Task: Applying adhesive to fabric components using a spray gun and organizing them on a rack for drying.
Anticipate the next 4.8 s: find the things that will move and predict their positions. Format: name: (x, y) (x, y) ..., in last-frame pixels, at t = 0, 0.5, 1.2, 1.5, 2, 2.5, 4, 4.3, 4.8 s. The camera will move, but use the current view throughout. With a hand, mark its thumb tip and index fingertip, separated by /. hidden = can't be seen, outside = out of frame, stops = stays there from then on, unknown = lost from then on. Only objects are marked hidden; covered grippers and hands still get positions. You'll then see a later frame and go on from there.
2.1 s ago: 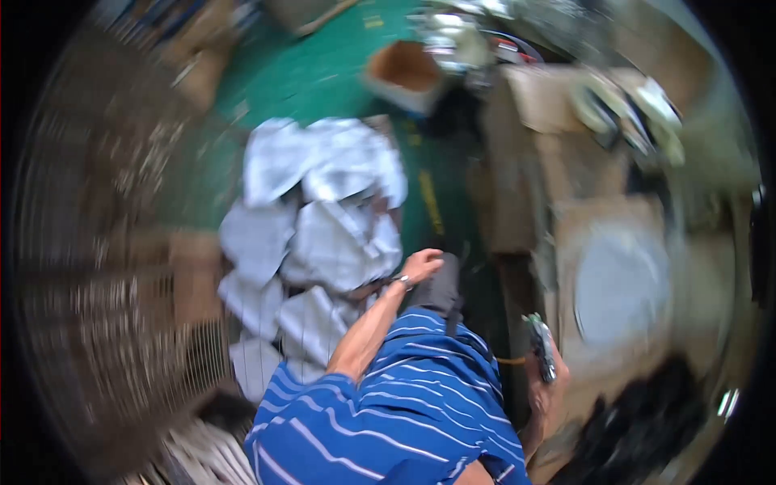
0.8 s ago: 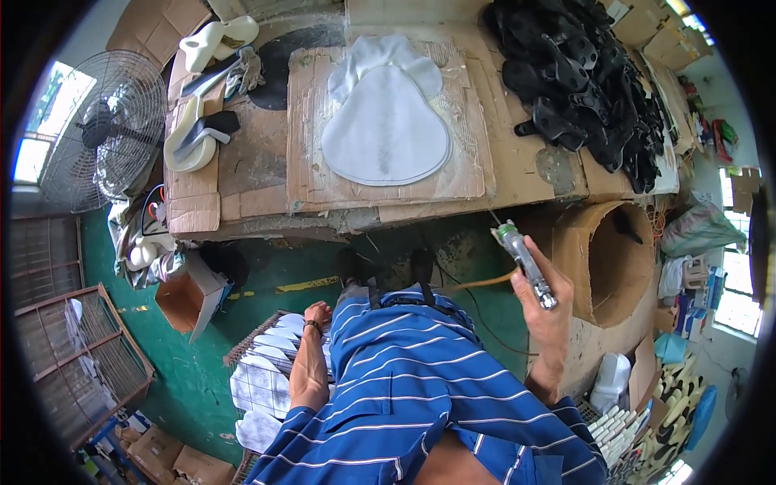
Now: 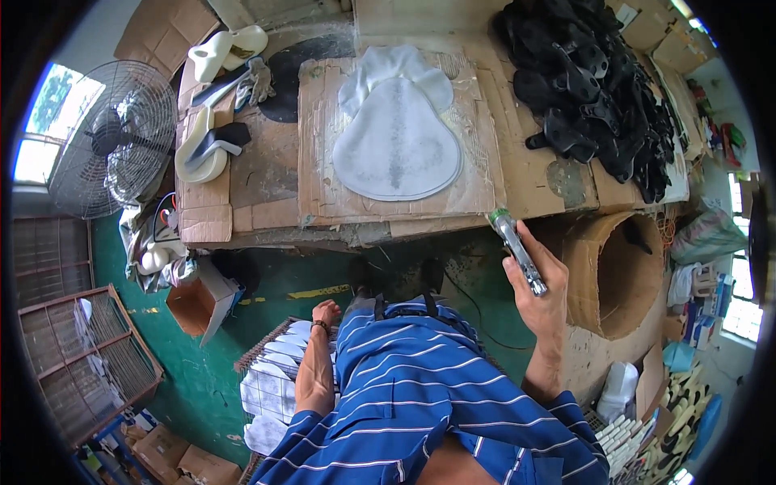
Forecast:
metal spray gun: (517, 250) (525, 281) (517, 294) (536, 295) (513, 322) (534, 302) (385, 370) (403, 361) (494, 290)
white saddle-shaped fabric piece: (398, 144) (398, 144) (398, 144) (398, 144) (397, 145) (393, 137) (402, 482) (406, 476) (406, 476)
left hand: (333, 300)/(333, 298) (330, 279)/(330, 276) (338, 289)/(338, 286) (336, 250)/(335, 244) (352, 179)/(344, 173) (347, 167)/(346, 166) (430, 474)/(425, 470) (400, 434)/(400, 431) (364, 327)/(361, 320)
right hand: (509, 260)/(521, 222) (520, 294)/(532, 254) (514, 311)/(522, 267) (526, 311)/(541, 275) (506, 337)/(521, 297) (527, 313)/(542, 272) (398, 378)/(370, 366) (415, 369)/(393, 358) (496, 303)/(482, 275)

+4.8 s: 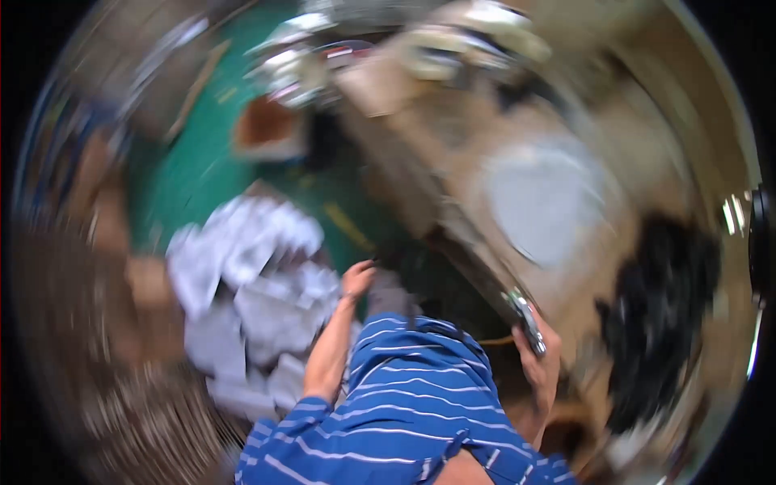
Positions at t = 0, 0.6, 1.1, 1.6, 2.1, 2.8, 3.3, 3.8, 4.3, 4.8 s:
metal spray gun: (526, 321) (544, 317) (551, 329) (557, 293) (567, 317) (545, 321) (556, 351) (546, 352) (540, 362) (547, 331)
white saddle-shaped fabric piece: (537, 204) (537, 204) (537, 204) (537, 204) (537, 204) (537, 204) (537, 204) (541, 198) (553, 202) (466, 214)
left hand: (372, 269)/(374, 263) (369, 223)/(371, 220) (369, 237)/(371, 235) (380, 231)/(380, 228) (372, 233)/(373, 232) (386, 231)/(388, 228) (406, 216)/(408, 212) (487, 182)/(486, 173) (509, 177)/(506, 178) (447, 219)/(461, 189)
right hand: (519, 330)/(529, 305) (533, 325)/(557, 305) (539, 336)/(567, 318) (544, 297)/(573, 277) (558, 319)/(583, 304) (531, 331)/(563, 305) (543, 354)/(568, 340) (531, 356)/(562, 342) (531, 362)/(554, 354) (539, 340)/(540, 331)

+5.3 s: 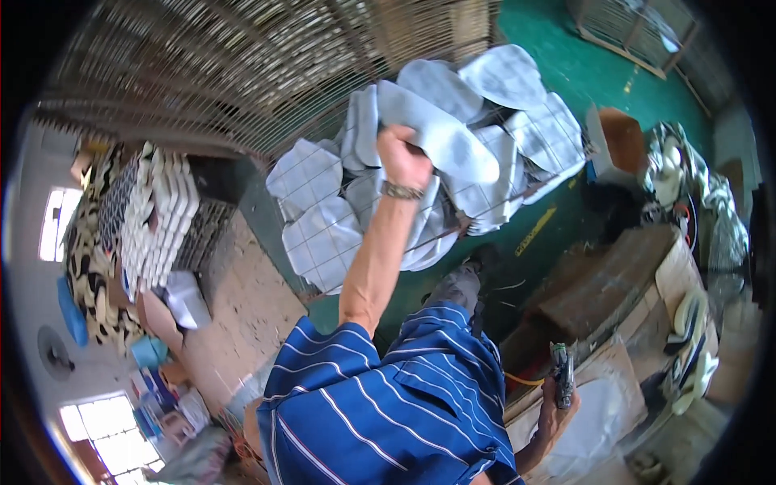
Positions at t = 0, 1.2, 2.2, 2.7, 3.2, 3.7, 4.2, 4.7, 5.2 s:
metal spray gun: (561, 373) (537, 419) (538, 453) (562, 451) (547, 467) (549, 466) (528, 473) (541, 451) (522, 447)
left hand: (405, 129)/(407, 104) (530, 273)/(534, 271) (546, 260)/(544, 261) (552, 274)/(550, 273) (546, 266)/(544, 265) (556, 289)/(555, 289) (550, 278)/(548, 278) (593, 357)/(599, 357) (605, 374)/(606, 373)
right hand: (550, 381)/(563, 364) (526, 418)/(546, 424) (534, 446)/(544, 461) (559, 442)/(570, 458) (548, 460)/(552, 474) (546, 457)/(555, 472) (529, 465)/(530, 479) (536, 443)/(545, 463) (525, 440)/(519, 456)

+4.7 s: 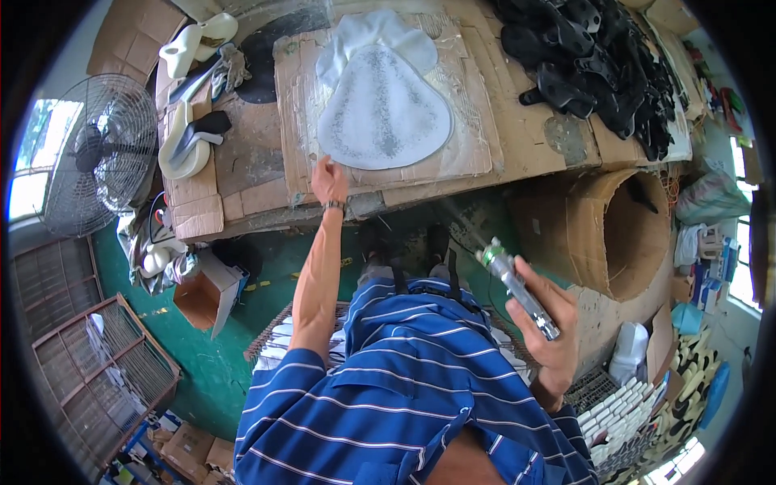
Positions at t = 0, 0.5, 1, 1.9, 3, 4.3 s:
metal spray gun: (518, 289) (530, 312) (497, 379) (490, 432) (513, 382) (510, 299)
white saddle-shaped fabric piece: (384, 113) (380, 103) (511, 100) (551, 455) (557, 430) hidden
left hand: (336, 167)/(328, 160) (328, 133)/(326, 135) (489, 77)/(509, 75) (556, 411)/(564, 409) (416, 235)/(418, 228) (341, 257)/(340, 251)
right hand: (515, 303)/(526, 256) (521, 323)/(539, 288) (478, 381)/(523, 373) (486, 428)/(499, 434) (495, 393)/(529, 368) (509, 314)/(511, 269)

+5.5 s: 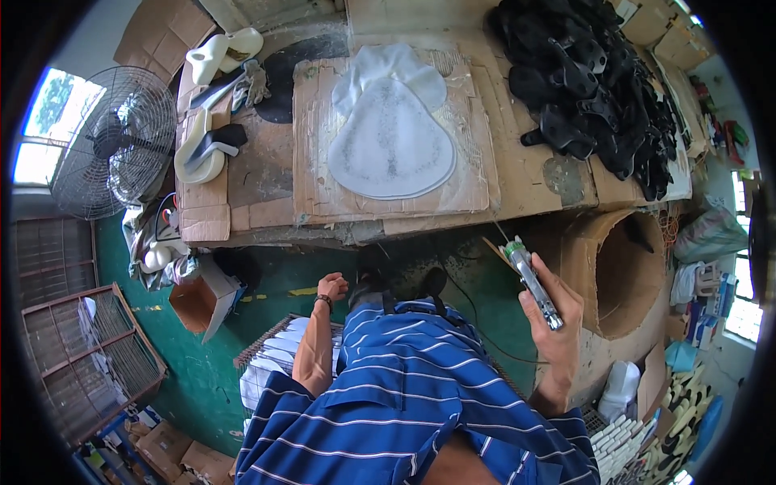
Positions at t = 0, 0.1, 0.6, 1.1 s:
metal spray gun: (531, 283) (533, 293) (522, 296) (542, 307)
right hand: (525, 295)/(537, 254) (529, 303)/(540, 262) (516, 315)/(524, 273) (535, 319)/(547, 282)

